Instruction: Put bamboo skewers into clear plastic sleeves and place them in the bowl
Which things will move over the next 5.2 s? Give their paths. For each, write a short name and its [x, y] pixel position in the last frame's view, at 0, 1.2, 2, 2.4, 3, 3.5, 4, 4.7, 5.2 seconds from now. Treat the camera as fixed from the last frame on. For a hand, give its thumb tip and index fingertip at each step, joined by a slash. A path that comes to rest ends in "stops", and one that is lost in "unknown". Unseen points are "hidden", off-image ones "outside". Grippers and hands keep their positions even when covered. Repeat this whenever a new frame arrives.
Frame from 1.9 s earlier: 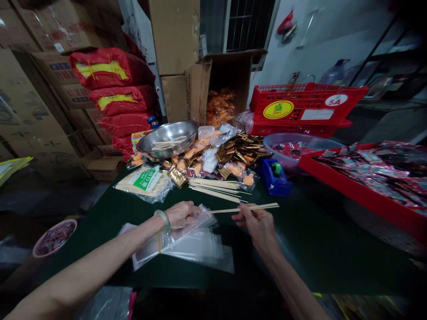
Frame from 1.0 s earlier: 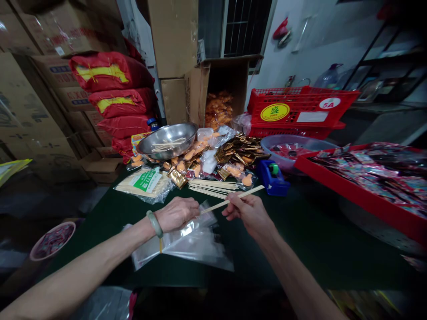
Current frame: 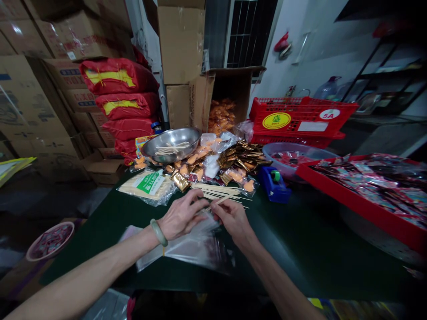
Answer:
small bunch of bamboo skewers: [206, 212] [203, 227] [209, 265] [233, 281] [229, 275] [247, 273] [233, 275] [205, 279] [201, 259]
clear plastic sleeve: [188, 228] [199, 228] [207, 263] [228, 277] [222, 272] [241, 270] [229, 273] [203, 275] [197, 261]
left hand: [202, 219]/[208, 207] [221, 190]/[218, 195] [234, 207]/[237, 213] [253, 226]/[255, 241] [227, 203]/[229, 209] [245, 201]/[244, 212] [244, 207]/[243, 209] [226, 204]/[224, 210] [231, 211]/[225, 214]
right hand: [211, 202]/[212, 207] [232, 182]/[233, 195] [301, 218]/[293, 219] [263, 223]/[251, 221] unknown

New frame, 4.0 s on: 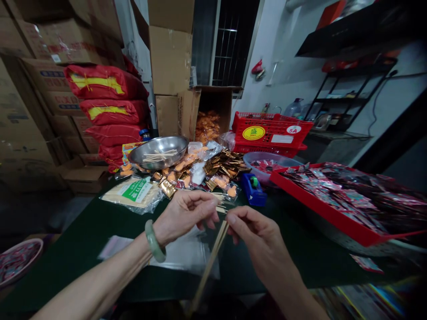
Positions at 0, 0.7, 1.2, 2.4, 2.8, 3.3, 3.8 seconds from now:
small bunch of bamboo skewers: [209, 265] [186, 270] [183, 253] [185, 246] [174, 232] [163, 153] [161, 154]
clear plastic sleeve: [206, 263] [184, 267] [180, 254] [178, 246] [170, 233] [163, 153] [161, 154]
left hand: [221, 208]/[222, 211] [207, 207]/[206, 213] [211, 212]/[207, 216] [201, 207]/[199, 214] [193, 202]/[191, 209] [167, 141]/[167, 139] [179, 180]/[178, 181]
right hand: [226, 217]/[226, 226] [230, 222]/[222, 217] [234, 241]/[217, 228] [213, 210]/[211, 208] [201, 203]/[199, 214] [207, 207]/[206, 206] [212, 202]/[207, 202]

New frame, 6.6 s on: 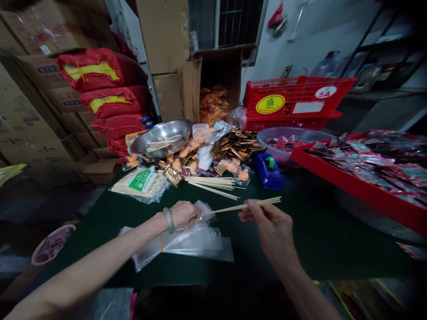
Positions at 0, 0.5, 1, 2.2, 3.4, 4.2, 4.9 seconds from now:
small bunch of bamboo skewers: [244, 206] [238, 197] [226, 200] [192, 212] [226, 185] [228, 205] [220, 238]
clear plastic sleeve: [183, 228] [181, 229] [179, 230] [175, 228] [186, 218] [196, 231] [215, 237]
left hand: [192, 218]/[193, 224] [187, 219]/[183, 225] [183, 219]/[183, 225] [192, 221]/[192, 205] unknown
right hand: [248, 200]/[246, 204] [238, 190]/[238, 196] [231, 190]/[231, 196] [198, 206]/[194, 199] [223, 183]/[226, 182] [229, 203]/[228, 192] [234, 183]/[234, 173]

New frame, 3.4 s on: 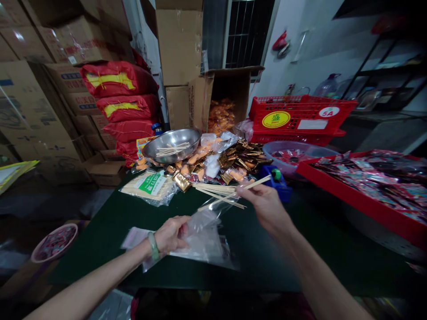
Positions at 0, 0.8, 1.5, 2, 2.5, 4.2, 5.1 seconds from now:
small bunch of bamboo skewers: [239, 191] [247, 207] [240, 237] [239, 261] [238, 267] [262, 249] [279, 257]
clear plastic sleeve: [200, 220] [217, 229] [235, 235] [232, 258] [232, 264] [255, 247] [273, 253]
right hand: [237, 189]/[239, 188] [248, 206]/[245, 196] [253, 188]/[251, 179] [262, 201]/[253, 199] [325, 212]/[318, 217] unknown

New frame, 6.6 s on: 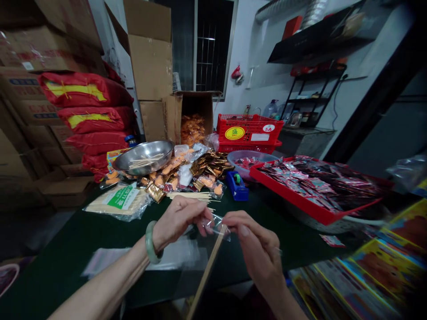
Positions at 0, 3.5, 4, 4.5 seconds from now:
left hand: [210, 210]/[214, 224] [221, 225]/[225, 228] [104, 269]/[106, 271] [124, 296]/[114, 310]
right hand: [234, 227]/[224, 228] [236, 216]/[235, 218] unknown

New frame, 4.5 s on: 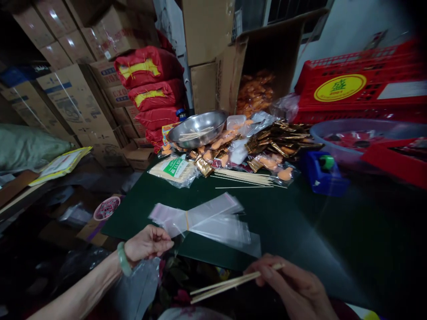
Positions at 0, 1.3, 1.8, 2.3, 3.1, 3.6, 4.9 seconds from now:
small bunch of bamboo skewers: hidden [273, 223] [282, 219] [291, 221] [322, 234] [325, 223] [314, 207]
left hand: [175, 244]/[168, 249] [211, 215]/[214, 219] unknown

